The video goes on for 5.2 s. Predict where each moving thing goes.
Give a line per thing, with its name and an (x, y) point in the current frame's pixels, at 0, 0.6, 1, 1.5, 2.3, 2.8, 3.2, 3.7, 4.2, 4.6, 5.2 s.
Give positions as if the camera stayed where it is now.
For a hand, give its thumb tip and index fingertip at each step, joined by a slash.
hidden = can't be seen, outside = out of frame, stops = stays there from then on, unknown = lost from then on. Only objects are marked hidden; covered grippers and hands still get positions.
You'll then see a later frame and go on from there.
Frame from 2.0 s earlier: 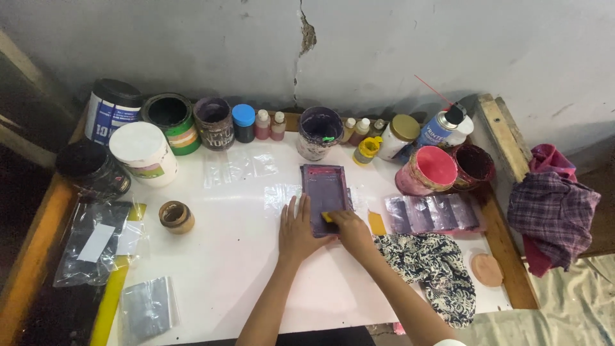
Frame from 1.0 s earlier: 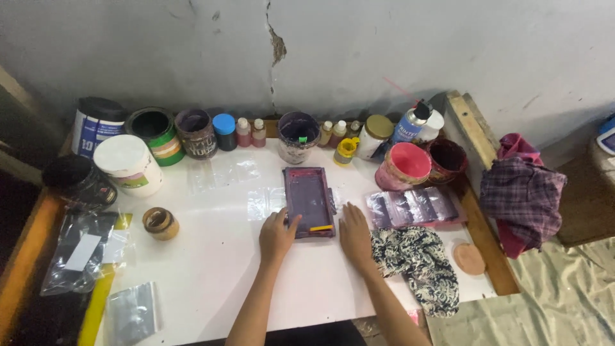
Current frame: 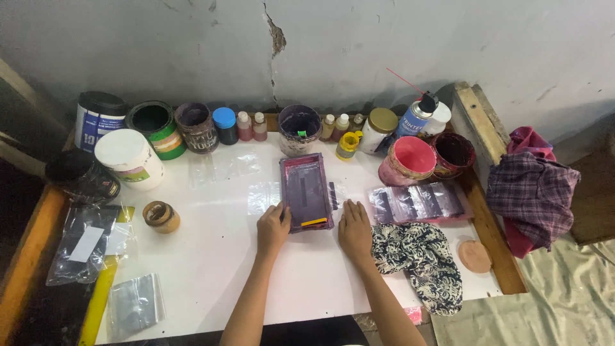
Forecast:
small purple screen-printing frame: (307, 192) (286, 199) stops
yellow squeegee: (313, 222) (313, 222) (313, 222) (313, 222) (313, 222) (270, 222) (269, 218) (258, 175) (257, 184) (259, 209) (253, 169)
left hand: (287, 209)/(284, 203) (265, 212)/(262, 207) (273, 211)/(268, 206) (278, 212)/(264, 204) (307, 237)/(271, 199) (304, 237)/(273, 201) (307, 237)/(274, 200) (308, 235)/(273, 200) (308, 235)/(272, 202) (304, 235)/(274, 201) (309, 235)/(272, 202)
right hand: (344, 217)/(345, 204) (347, 216)/(354, 203) (348, 216)/(355, 201) (349, 216)/(354, 202) (314, 230)/(313, 211) (301, 228)/(296, 222) (299, 223)/(297, 223) (291, 183)/(291, 183) (291, 198)/(288, 195) (296, 221)/(293, 220) (286, 178)/(282, 176)

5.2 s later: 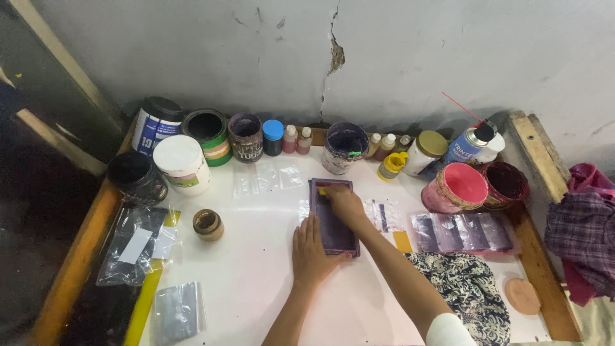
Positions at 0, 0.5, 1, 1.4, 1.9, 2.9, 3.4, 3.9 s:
yellow squeegee: (325, 192) (328, 226) (335, 190) (333, 206) (334, 239) (328, 229) (333, 199) (328, 199)
right hand: (329, 194)/(323, 192) (334, 232)/(327, 230) (340, 193)/(334, 192) (338, 210)/(334, 206) (341, 244)/(334, 243) (335, 231)/(329, 231) (333, 200)/(333, 200) (330, 201)/(327, 199)

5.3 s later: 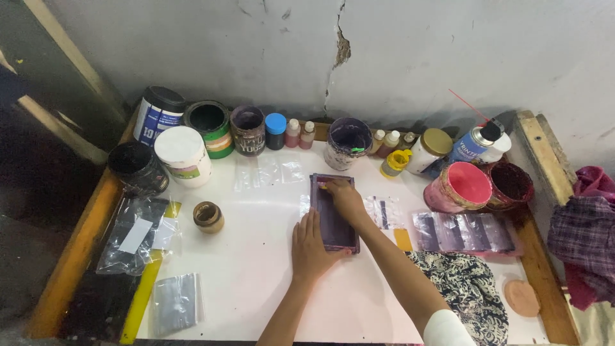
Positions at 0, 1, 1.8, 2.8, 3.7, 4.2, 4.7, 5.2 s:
yellow squeegee: (326, 186) (335, 183) (335, 233) (332, 199) (334, 209) (328, 201) (330, 238) (334, 188)
right hand: (328, 188)/(325, 188) (338, 186)/(333, 184) (343, 236)/(337, 235) (332, 202)/(330, 199) (338, 214)/(334, 213) (332, 203)/(325, 200) (337, 241)/(331, 239) (339, 192)/(333, 189)

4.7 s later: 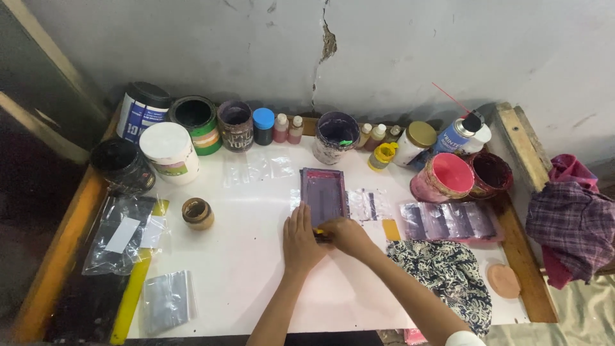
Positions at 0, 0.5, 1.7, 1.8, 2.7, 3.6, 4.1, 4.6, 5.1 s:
yellow squeegee: (320, 232) (323, 183) (324, 228) (326, 226) (318, 191) (318, 219) (320, 225) (318, 182) (314, 205)
left hand: (335, 248)/(308, 208) (343, 246)/(307, 208) (341, 245)/(308, 208) (341, 245)/(308, 208) (342, 246)/(307, 208) (325, 250)/(306, 194) (317, 245)/(305, 190) stops
right hand: (327, 234)/(321, 233) (328, 186)/(322, 183) (326, 233)/(322, 232) (328, 230)/(324, 230) (322, 196)/(317, 193) (327, 226)/(319, 221) (326, 229)/(320, 225) (320, 185)/(314, 182) (321, 207)/(312, 204)

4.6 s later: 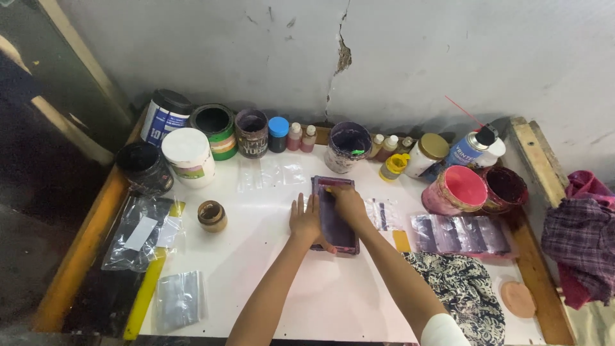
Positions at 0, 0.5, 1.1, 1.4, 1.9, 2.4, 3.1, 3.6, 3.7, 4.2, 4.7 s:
yellow squeegee: (331, 189) (327, 211) (337, 209) (334, 191) (333, 229) (336, 238) (337, 200) (330, 212) (329, 219) (334, 217) (329, 202)
left hand: (329, 253)/(316, 198) (327, 250)/(318, 196) (329, 251)/(318, 197) (327, 251)/(317, 197) (322, 242)/(317, 197) (313, 242)/(318, 196) (323, 248)/(317, 197) (322, 242)/(318, 198) (319, 242)/(318, 198) (325, 235)/(319, 198) (319, 244)/(319, 199)
right hand: (333, 193)/(327, 189) (333, 214)/(324, 211) (343, 210)/(334, 210) (340, 195)/(331, 191) (342, 234)/(335, 230) (340, 243)/(336, 241) (335, 204)/(333, 201) (335, 218)/(328, 212) (335, 225)/(328, 221) (342, 222)/(336, 219) (333, 207)/(325, 203)

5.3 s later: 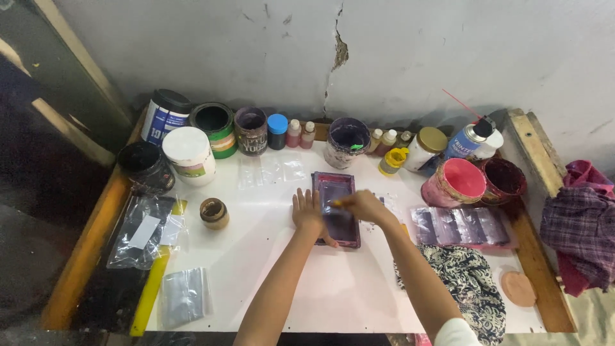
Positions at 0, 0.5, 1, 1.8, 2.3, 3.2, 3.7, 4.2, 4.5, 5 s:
yellow squeegee: (338, 203) (325, 191) (332, 229) (336, 211) (339, 235) (340, 207) (332, 202) (333, 207) (331, 187) (329, 214)
right hand: (345, 208)/(337, 205) (333, 194)/(320, 190) (332, 236)/(326, 228) (346, 216)/(335, 209) (345, 240)/(340, 238) (345, 210)/(338, 208) (339, 207)/(330, 201) (338, 211)/(331, 210) (337, 191)/(329, 190) (337, 218)/(328, 215)

